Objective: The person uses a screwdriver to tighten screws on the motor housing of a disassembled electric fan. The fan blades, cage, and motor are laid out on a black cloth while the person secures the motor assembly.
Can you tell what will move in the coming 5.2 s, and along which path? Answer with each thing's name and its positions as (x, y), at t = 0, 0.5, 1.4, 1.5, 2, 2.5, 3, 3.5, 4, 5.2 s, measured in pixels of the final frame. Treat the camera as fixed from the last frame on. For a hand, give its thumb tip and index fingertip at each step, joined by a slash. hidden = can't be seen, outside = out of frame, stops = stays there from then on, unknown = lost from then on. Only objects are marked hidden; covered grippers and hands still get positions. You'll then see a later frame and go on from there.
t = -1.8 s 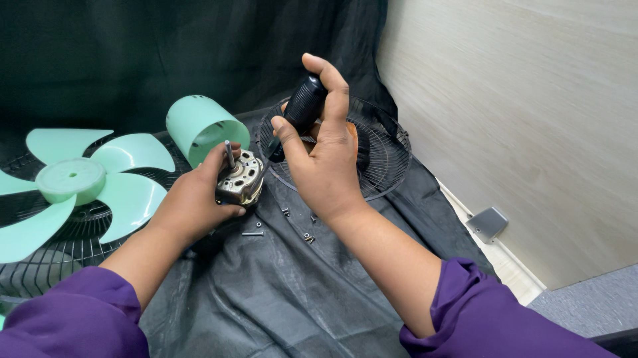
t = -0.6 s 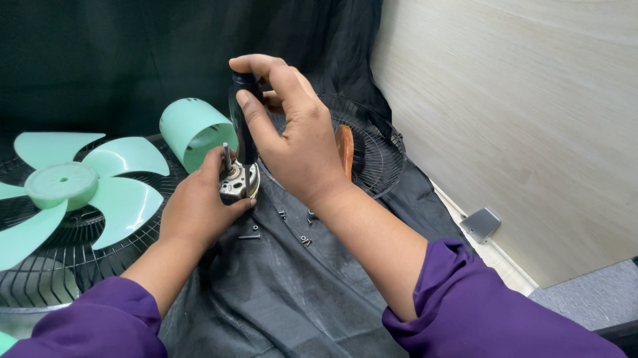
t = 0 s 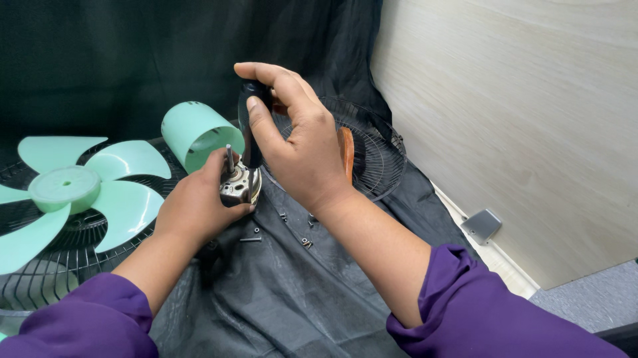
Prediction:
black-handled screwdriver: (250, 139) (286, 128) (281, 125) (273, 126) (258, 122) (264, 125) (263, 126) (266, 128) (285, 137) (269, 118)
left hand: (250, 210)/(227, 152) (219, 226)/(232, 138) (256, 205)/(226, 168) (255, 204)/(226, 167) (258, 206)/(223, 157) (256, 209)/(222, 148) (257, 211)/(220, 150) (258, 210)/(221, 150) (259, 207)/(221, 151) (262, 206)/(229, 151)
right hand: (251, 103)/(244, 70) (290, 108)/(299, 54) (282, 101)/(296, 51) (276, 102)/(289, 57) (245, 137)/(261, 64) (251, 134)/(270, 67) (252, 136)/(267, 69) (253, 136)/(269, 76) (272, 144)/(289, 89) (254, 124)/(279, 66)

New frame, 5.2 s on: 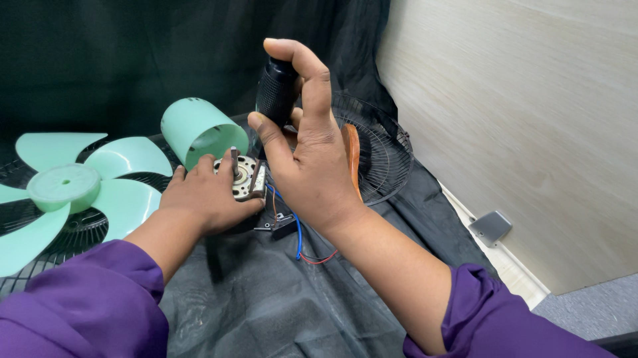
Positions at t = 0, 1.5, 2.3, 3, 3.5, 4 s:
black-handled screwdriver: (271, 111) (274, 120) (303, 137) (296, 131) (247, 142) (257, 142)
left hand: (263, 203)/(229, 147) (258, 215)/(226, 143) stops
right hand: (255, 118)/(282, 54) (259, 131)/(278, 70) (306, 117)/(344, 69) (291, 115)/(326, 58) (225, 109)/(233, 71) (234, 106)/(254, 82)

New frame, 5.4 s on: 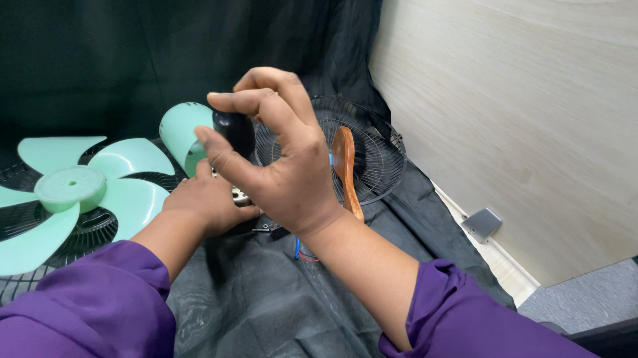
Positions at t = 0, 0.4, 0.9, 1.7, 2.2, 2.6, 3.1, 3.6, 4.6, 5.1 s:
black-handled screwdriver: (239, 142) (256, 132) (248, 140) (253, 125) (255, 123) (246, 123) (232, 123) (240, 125) (272, 138) (275, 136)
left hand: (265, 211)/(235, 170) (262, 215)/(226, 150) (263, 215)/(225, 150) (264, 215)/(226, 150) (264, 215)/(227, 151) (262, 211)/(229, 149) (262, 208)/(233, 153) (265, 217)/(225, 149) stops
right hand: (204, 132)/(217, 100) (239, 108)/(234, 94) (230, 103)/(230, 86) (225, 105)/(228, 87) (235, 103)/(231, 80) (221, 113)/(216, 88) (206, 112)/(205, 92) (216, 121)/(217, 97) (252, 152)/(280, 101) (255, 149)/(283, 93)

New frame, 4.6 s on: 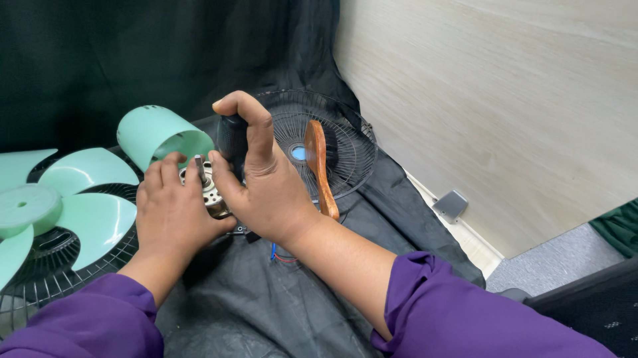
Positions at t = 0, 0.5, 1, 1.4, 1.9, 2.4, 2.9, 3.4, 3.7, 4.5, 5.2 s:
black-handled screwdriver: (232, 147) (235, 144) (226, 144) (233, 146) (240, 143) (244, 135) (242, 137) (243, 138) (247, 138) (234, 148) (219, 150)
left hand: (232, 220)/(193, 157) (232, 224)/(192, 162) (236, 223)/(194, 150) (239, 217)/(196, 158) (229, 228)/(202, 162) (231, 229)/(204, 153) (229, 229)/(199, 163) (231, 226)/(201, 163) (230, 230)/(199, 161) (240, 218)/(188, 176) (196, 225)/(236, 229)
right hand: (214, 163)/(237, 109) (216, 160)/(238, 101) (207, 160)/(230, 105) (216, 158)/(238, 101) (225, 153)/(248, 100) (228, 141)/(251, 86) (227, 148)/(253, 94) (226, 142)/(251, 86) (231, 143)/(258, 88) (215, 161)/(238, 103) (201, 160)/(219, 100)

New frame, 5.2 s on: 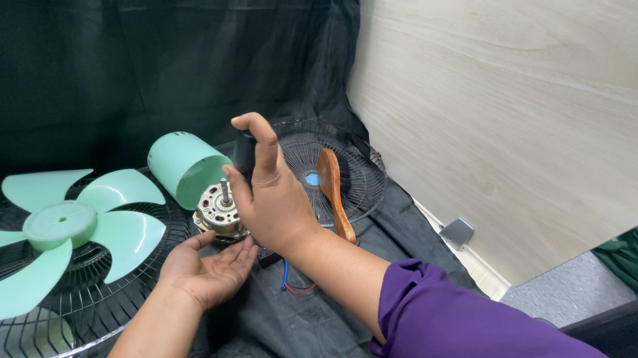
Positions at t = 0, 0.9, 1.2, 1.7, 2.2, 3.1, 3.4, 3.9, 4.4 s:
black-handled screwdriver: (243, 164) (244, 158) (244, 159) (246, 157) (240, 157) (250, 155) stops
left hand: (211, 234)/(248, 239) (204, 237)/(223, 234) (201, 241)/(220, 238) (208, 238)/(220, 238) (206, 230)/(220, 236) (185, 230)/(216, 234) (173, 233)/(220, 235) (178, 241)/(211, 240) (191, 235)/(221, 239)
right hand: (226, 173)/(247, 120) (227, 167)/(248, 115) (228, 166)/(249, 114) (229, 165)/(252, 114) (223, 169)/(243, 114) (230, 163)/(259, 115) (233, 161)/(260, 110) (230, 163)/(256, 109) (228, 163)/(253, 110)

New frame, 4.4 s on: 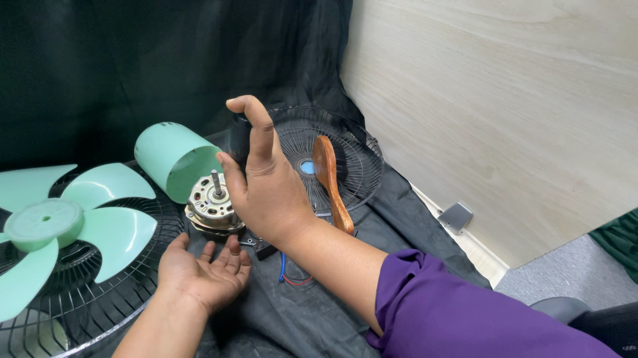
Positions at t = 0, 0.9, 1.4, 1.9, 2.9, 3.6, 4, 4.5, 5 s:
left hand: (184, 236)/(216, 238) (179, 232)/(208, 243) (197, 218)/(235, 227) (186, 223)/(220, 229) (166, 219)/(218, 230) (160, 208)/(220, 218) (168, 216)/(224, 219) (171, 216)/(227, 225) (175, 226)/(201, 235)

